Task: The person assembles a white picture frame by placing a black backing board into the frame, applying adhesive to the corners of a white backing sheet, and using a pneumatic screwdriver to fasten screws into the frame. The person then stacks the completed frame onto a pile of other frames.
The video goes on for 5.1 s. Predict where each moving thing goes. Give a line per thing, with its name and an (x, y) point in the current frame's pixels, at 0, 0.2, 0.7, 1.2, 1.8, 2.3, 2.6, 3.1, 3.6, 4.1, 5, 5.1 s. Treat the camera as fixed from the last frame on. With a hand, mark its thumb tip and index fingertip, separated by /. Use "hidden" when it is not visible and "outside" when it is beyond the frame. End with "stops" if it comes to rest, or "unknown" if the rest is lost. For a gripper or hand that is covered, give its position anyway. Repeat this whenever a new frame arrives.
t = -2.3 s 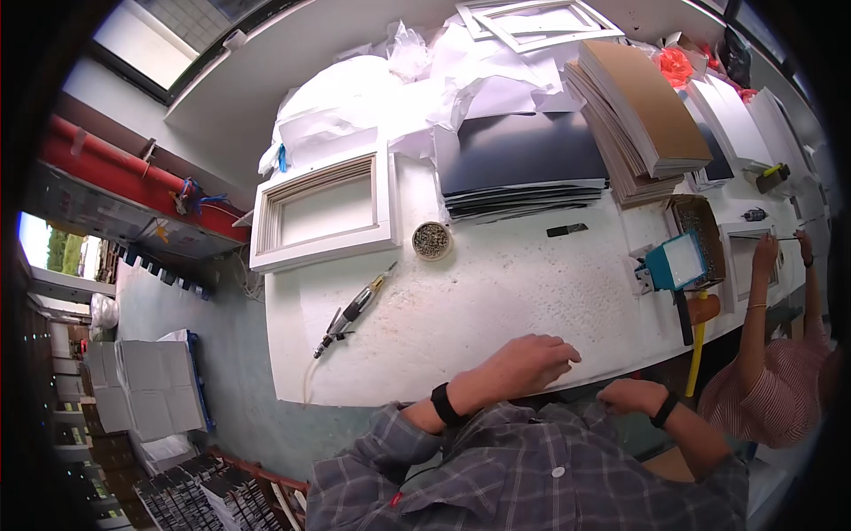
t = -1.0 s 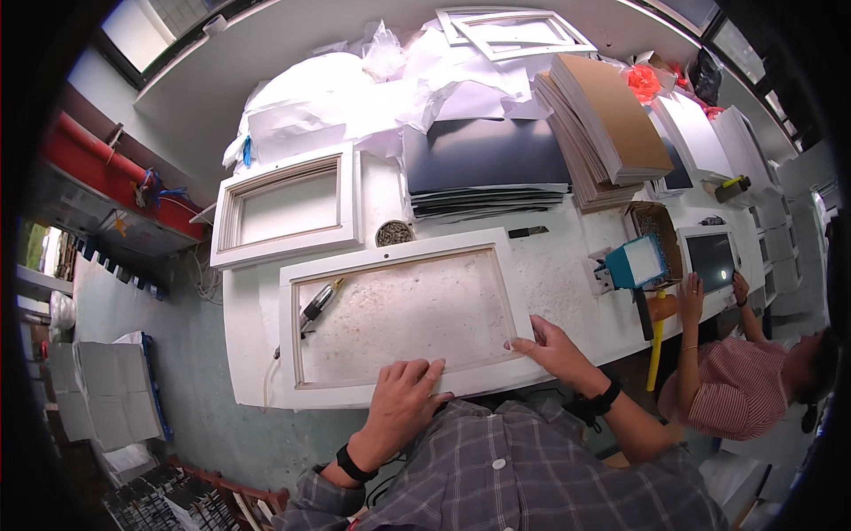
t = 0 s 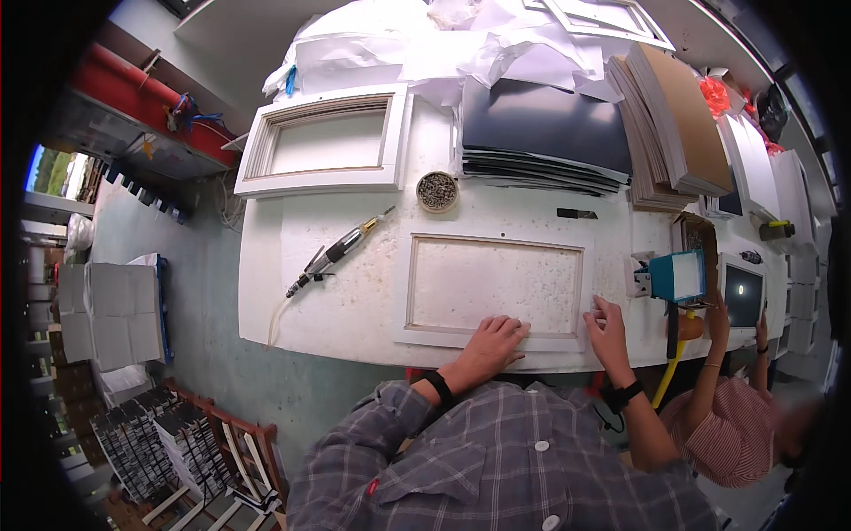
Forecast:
glossy black sheet: (545, 126) (545, 126) (547, 128) (551, 125) (552, 133) (560, 137) (562, 132) (553, 132) (554, 132) (566, 113) (539, 220) (535, 228)
white separator paper sheet: hidden hidden hidden hidden hidden (566, 187) (566, 183) (565, 183) (567, 182) (562, 170) (546, 135) (546, 135)
left hand: (521, 353)/(529, 325) (524, 317)/(534, 281) (473, 153)/(459, 129) (478, 163)/(463, 133) (472, 144)/(462, 130) (472, 146)/(460, 127) (478, 149)/(468, 122) (563, 209)/(580, 181) (557, 210)/(573, 185) (565, 188)/(562, 174) (502, 271)/(512, 281) (503, 284)/(511, 296)
right hand: (587, 317)/(595, 298) (587, 287)/(596, 266) (607, 167)/(620, 167) (605, 160)/(618, 168) (615, 176)/(620, 181) (626, 186)/(627, 185) (631, 182)/(624, 197) (629, 181)/(624, 195) (629, 174)/(629, 187) (645, 152)/(645, 164) (634, 253)/(621, 251) (633, 260)/(620, 258)

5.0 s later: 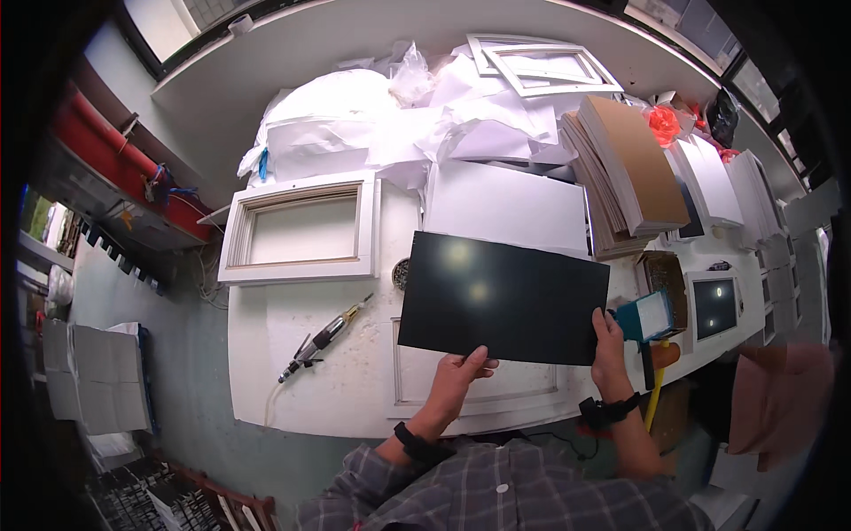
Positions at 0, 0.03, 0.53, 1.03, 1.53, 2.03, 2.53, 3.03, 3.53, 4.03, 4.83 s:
glossy black sheet: (505, 299) (503, 306) (489, 362) (483, 357) (476, 354) (476, 352) (470, 353) (459, 355) stops
teal glue roller with black handle: (645, 319) (645, 319) (645, 319) (645, 319) (645, 319) (645, 319) (645, 319) (645, 319) (626, 318) (652, 315) (575, 326)
left hand: (478, 349)/(488, 355) (480, 360)/(489, 368) (382, 392)/(376, 383) (390, 388)/(379, 367) (389, 389)/(378, 367) (436, 392)/(428, 349) (455, 397)/(454, 341) (484, 385)/(481, 332) (593, 341)/(592, 303) (604, 341)/(594, 307) (384, 395)/(368, 379)
right hand: (598, 307)/(587, 306) (598, 313)/(586, 312) (567, 347)/(560, 347) (557, 345)/(551, 346) (546, 344)/(554, 355) (539, 373)/(552, 343) (520, 394)/(533, 350) (602, 365)/(623, 343) (624, 355)/(632, 353) (648, 350)/(653, 349) (599, 340)/(604, 333)

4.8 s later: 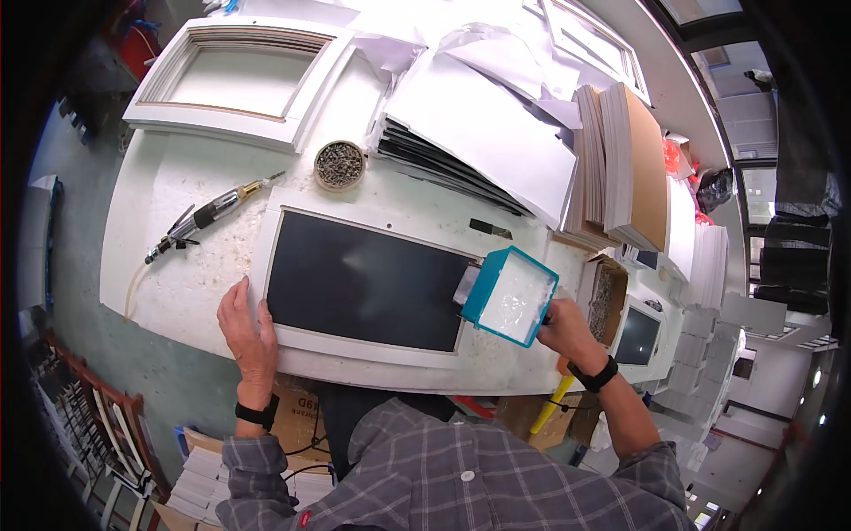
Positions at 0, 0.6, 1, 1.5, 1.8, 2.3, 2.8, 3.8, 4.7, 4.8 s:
teal glue roller with black handle: (509, 297) (490, 292) (434, 271) (320, 222) (335, 183) (494, 327) (458, 327) (340, 201) (471, 285) (477, 287)
right hand: (531, 325)/(539, 319) (515, 314)/(525, 308) (465, 299)/(475, 286) (361, 257)/(368, 242) (368, 238)/(380, 225) (518, 352)/(524, 345) (484, 352)/(492, 343) (369, 248)/(385, 240) (489, 309)/(500, 303) (495, 314)/(506, 307)

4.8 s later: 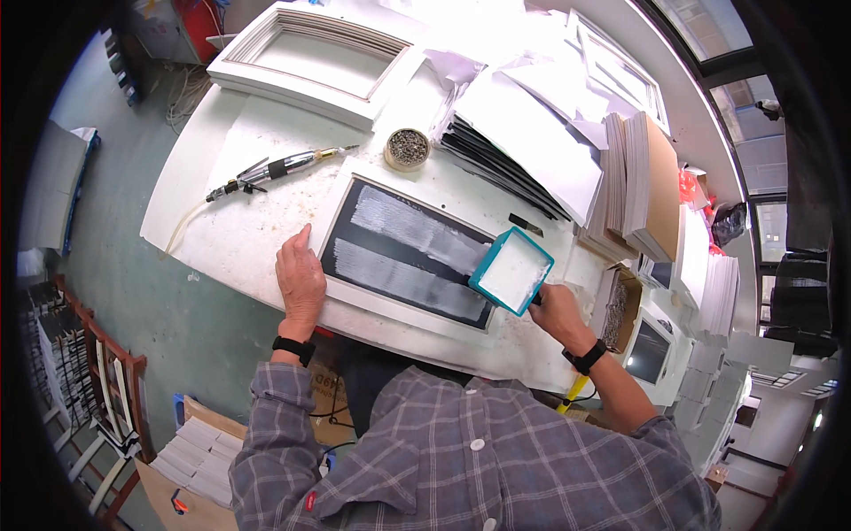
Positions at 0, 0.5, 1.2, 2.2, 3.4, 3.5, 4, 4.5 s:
teal glue roller with black handle: (512, 271) (637, 283) (621, 311) (606, 311) stops
brown and white backing board: (661, 186) (661, 186) (661, 186) (661, 186) (675, 198) (680, 192) (688, 163) (710, 171)
left hand: (311, 252)/(308, 223) (299, 252)/(297, 227) (292, 249)/(288, 227) (320, 243)/(310, 208) (649, 227)/(638, 198) (649, 231)/(640, 202) (629, 256)/(625, 220) (521, 159)/(507, 130)
right hand: (525, 299)/(535, 294) (611, 319)/(617, 317) (589, 336)/(591, 342) (608, 350)/(611, 344) (686, 232)/(675, 234) (697, 230)/(686, 229) (714, 207)/(713, 210) (727, 276)/(732, 269)

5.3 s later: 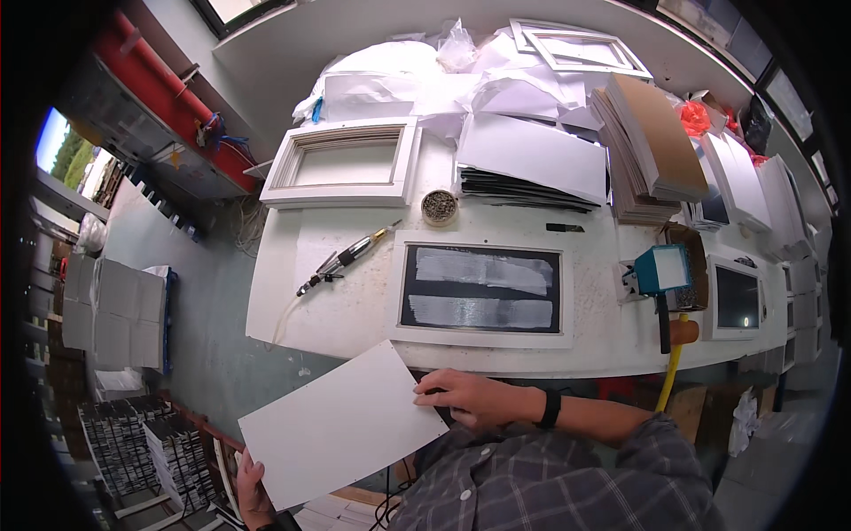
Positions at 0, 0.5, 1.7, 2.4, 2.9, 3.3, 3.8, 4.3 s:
brown and white backing board: (343, 423) (406, 420) (493, 297) (487, 288) (485, 288) (483, 290) (484, 292) (485, 298)
left hand: (260, 462)/(263, 435) (304, 433)/(315, 423) (404, 298)/(393, 271) (395, 304)/(389, 282) (391, 305)/(389, 284) (390, 313)/(394, 282) (396, 318)/(407, 276) (394, 322)/(419, 276)
right hand: (441, 404)/(419, 388) (490, 367)/(479, 372) (581, 298)/(591, 284) (573, 284)/(583, 273) (571, 281)/(581, 270) (568, 282)/(580, 272) (565, 282)/(575, 272) (553, 289)/(569, 275)

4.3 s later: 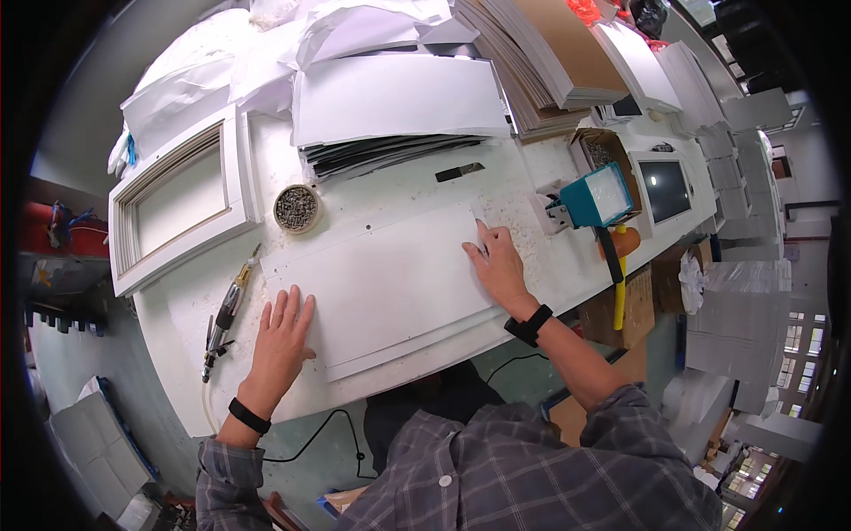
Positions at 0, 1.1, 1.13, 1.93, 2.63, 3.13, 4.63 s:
white picture frame: (392, 292) (392, 292) (392, 292) (392, 292) (382, 292) (380, 290) (373, 311)
brown and white backing board: (392, 289) (421, 250) (421, 249) (414, 268) (408, 287) (405, 282) (389, 314)
left hand: (309, 358)/(309, 299) (303, 349)/(298, 291) (306, 349)/(300, 289) (423, 297)/(426, 212) (434, 299)/(438, 222) (434, 300)/(438, 223) (439, 365)/(441, 359)
right hand: (467, 248)/(479, 223) (430, 246)/(440, 203) (430, 246)/(439, 203) (431, 242)/(439, 204) (485, 304)/(503, 290) (478, 304)/(498, 288) (480, 354)/(475, 352)

